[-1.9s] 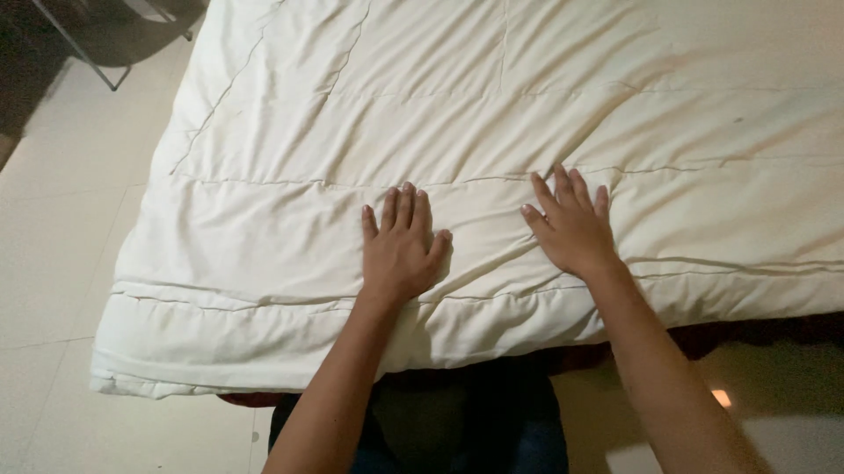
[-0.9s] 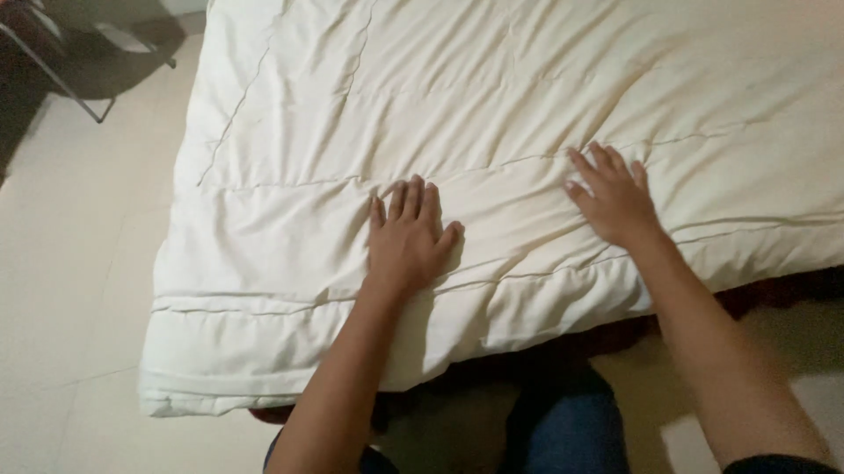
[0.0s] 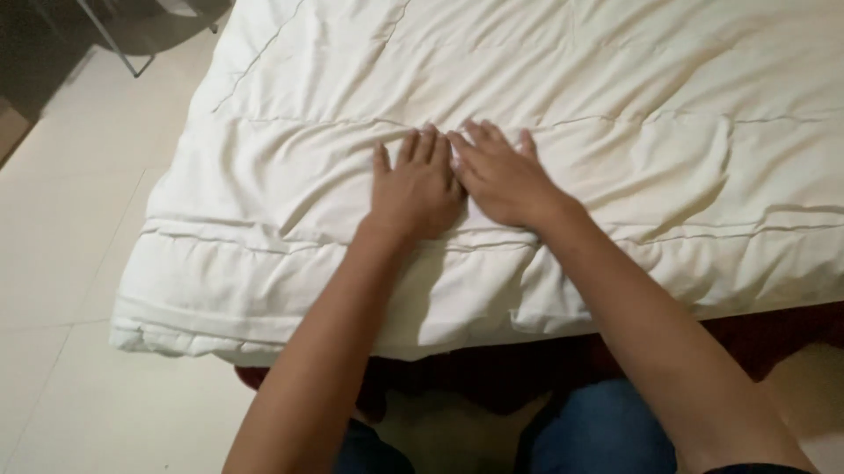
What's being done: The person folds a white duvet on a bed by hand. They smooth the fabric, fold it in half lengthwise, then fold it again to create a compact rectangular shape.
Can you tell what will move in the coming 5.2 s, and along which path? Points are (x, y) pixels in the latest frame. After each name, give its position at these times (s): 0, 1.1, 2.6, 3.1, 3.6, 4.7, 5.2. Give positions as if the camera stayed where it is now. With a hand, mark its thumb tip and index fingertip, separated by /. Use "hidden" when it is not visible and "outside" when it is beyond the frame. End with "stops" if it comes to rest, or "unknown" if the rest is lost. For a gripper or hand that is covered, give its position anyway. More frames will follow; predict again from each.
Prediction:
left hand: (459, 172)/(442, 131) (445, 186)/(411, 142) (420, 200)/(374, 150) (461, 193)/(422, 141) (389, 196)/(345, 148) (419, 124)/(387, 76) (418, 85)/(390, 55)
right hand: (459, 165)/(457, 131) (462, 177)/(468, 137) (481, 183)/(493, 138) (481, 175)/(493, 134) (524, 168)/(543, 128) (458, 111)/(470, 75) (427, 76)/(441, 44)

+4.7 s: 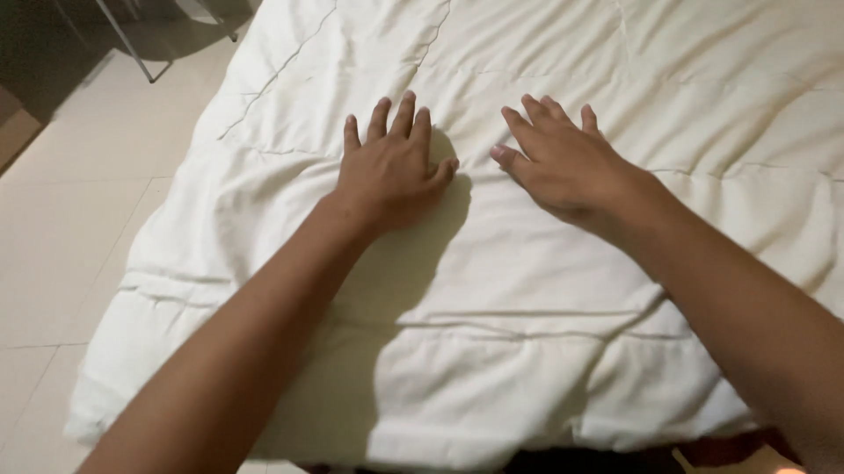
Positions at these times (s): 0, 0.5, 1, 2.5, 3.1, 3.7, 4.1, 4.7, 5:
left hand: (452, 162)/(417, 105) (449, 116)/(418, 80) (441, 89)/(409, 61) unknown
right hand: (499, 152)/(512, 109) (459, 106)/(475, 70) (483, 68)/(497, 49) unknown

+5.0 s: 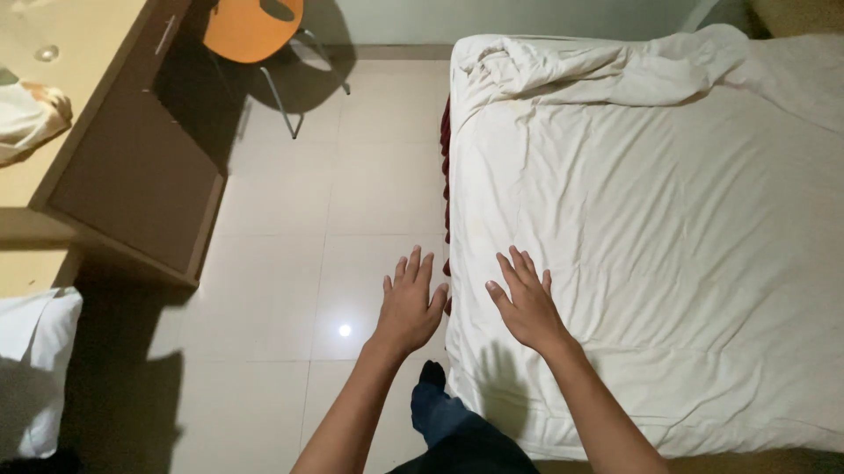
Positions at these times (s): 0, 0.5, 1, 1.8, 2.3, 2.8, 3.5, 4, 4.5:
left hand: (443, 286)/(426, 253) (451, 200)/(439, 172) (474, 163)/(466, 137) (402, 78)/(400, 60) (380, 54)/(378, 38) (388, 6)/outside outside outside outside
right hand: (489, 283)/(500, 253) (499, 203)/(511, 182) (512, 173)/(527, 156) (451, 98)/(468, 87) (430, 70)/(448, 62) (434, 26)/(450, 18) outside outside outside

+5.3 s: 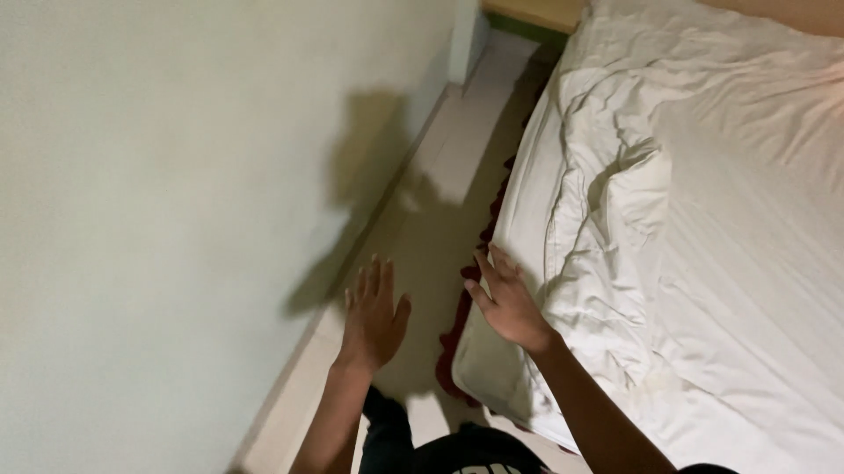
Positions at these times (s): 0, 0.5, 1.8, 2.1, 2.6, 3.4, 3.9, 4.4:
left hand: (407, 297)/(386, 261) (386, 222)/(380, 186) (538, 60)/(549, 39) (537, 26)/(550, 7) (544, 17)/(559, 1) (618, 2)/outside (621, 28)/(651, 25) (581, 68)/(611, 74)
right hand: (470, 285)/(479, 254) (453, 241)/(475, 218) (568, 93)/(593, 91) (565, 58)/(589, 59) (566, 43)/(592, 46) (630, 39)/(658, 46) (607, 73)/(635, 88) (559, 100)/(582, 116)

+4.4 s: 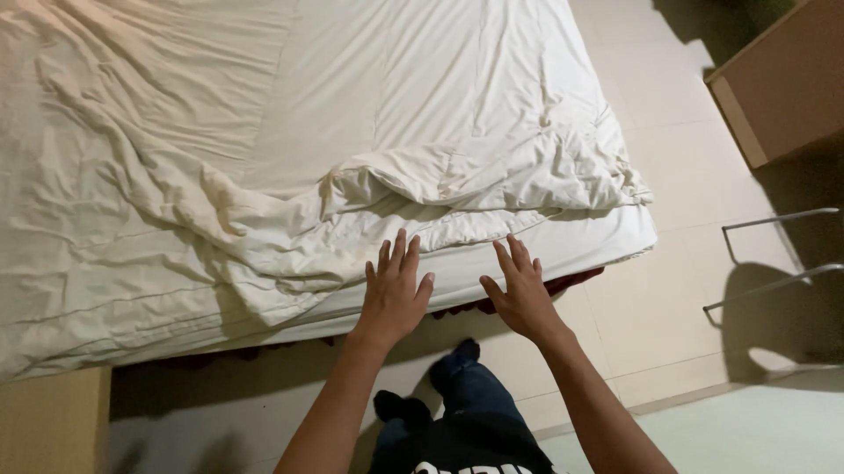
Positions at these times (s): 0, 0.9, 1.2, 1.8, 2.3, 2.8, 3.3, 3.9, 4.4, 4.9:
white duvet: (323, 138) (323, 138) (323, 138) (400, 161) (400, 155) (402, 162) (400, 164) (407, 178) stops
left hand: (430, 275)/(413, 236) (453, 269)/(437, 246) (436, 258)/(424, 235) (428, 245)/(427, 223) (428, 245)/(428, 230) (438, 270)/(442, 254) (445, 264)/(447, 237) (445, 273)/(445, 254) (465, 281)/(460, 245) (468, 274)/(466, 254)
right hand: (483, 280)/(498, 243) (477, 267)/(479, 240) (466, 247)/(460, 224) (462, 236)/(455, 221) (466, 245)/(460, 229) (479, 263)/(471, 250) (498, 247)/(490, 222) (505, 266)/(496, 246) (483, 267)/(476, 239) (489, 269)/(478, 252)

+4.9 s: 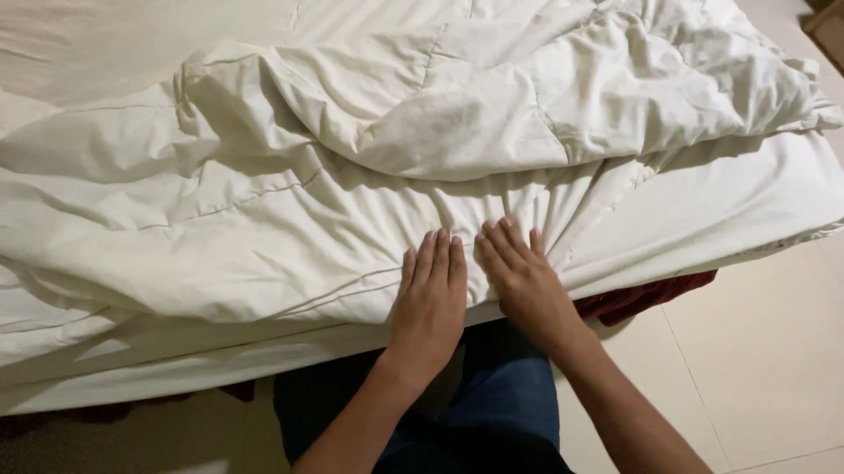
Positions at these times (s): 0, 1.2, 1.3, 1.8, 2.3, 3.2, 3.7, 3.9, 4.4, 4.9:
white duvet: (376, 138) (346, 156) (340, 159) (339, 165) (383, 152) (397, 142) (420, 140) (419, 139) (426, 141) (427, 143)
left hand: (458, 283)/(454, 239) (350, 311)/(359, 262) (351, 318)/(359, 270) (398, 350)/(381, 278) (479, 307)/(478, 258) (513, 353)/(499, 272) (566, 325)/(524, 233) (556, 317)/(520, 232) (530, 281)/(522, 232) (532, 307)/(525, 251)
right hand: (506, 273)/(481, 237) (480, 298)/(442, 256) (484, 308)/(444, 262) (503, 313)/(474, 257) (570, 266)/(543, 221) (603, 269)/(581, 214) (587, 270)/(561, 206) (584, 260)/(556, 205) (584, 253)/(554, 206) (586, 267)/(567, 234)

